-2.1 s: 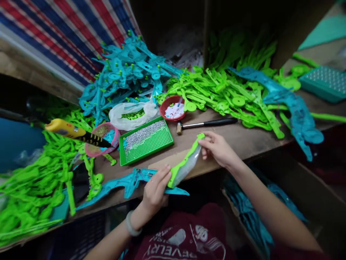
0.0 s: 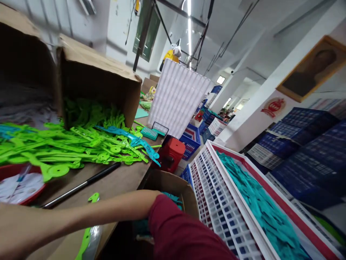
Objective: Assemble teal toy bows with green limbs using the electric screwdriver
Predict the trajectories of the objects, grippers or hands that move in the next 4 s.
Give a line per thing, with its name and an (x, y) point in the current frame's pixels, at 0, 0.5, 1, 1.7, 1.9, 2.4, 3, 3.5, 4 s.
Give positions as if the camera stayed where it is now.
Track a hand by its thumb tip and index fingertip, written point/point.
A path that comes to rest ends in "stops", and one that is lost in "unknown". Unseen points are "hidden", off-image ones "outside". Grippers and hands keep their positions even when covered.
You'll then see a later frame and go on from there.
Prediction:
green limb with clear blade: (91, 235) (91, 235) (91, 235) (81, 222) (74, 228) (61, 239) (59, 241) (58, 233) (49, 241)
yellow electric screwdriver: hidden hidden outside outside outside (47, 140) (82, 157) outside outside

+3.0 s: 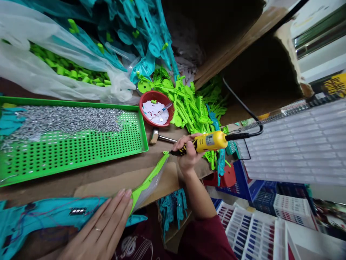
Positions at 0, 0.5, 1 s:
yellow electric screwdriver: (201, 144) (183, 101) (161, 94)
left hand: (117, 229)/(134, 201) (121, 219)/(135, 194) (118, 214)/(134, 190)
right hand: (187, 138)/(192, 135) (162, 108)/(168, 98) (141, 91)/(149, 89)

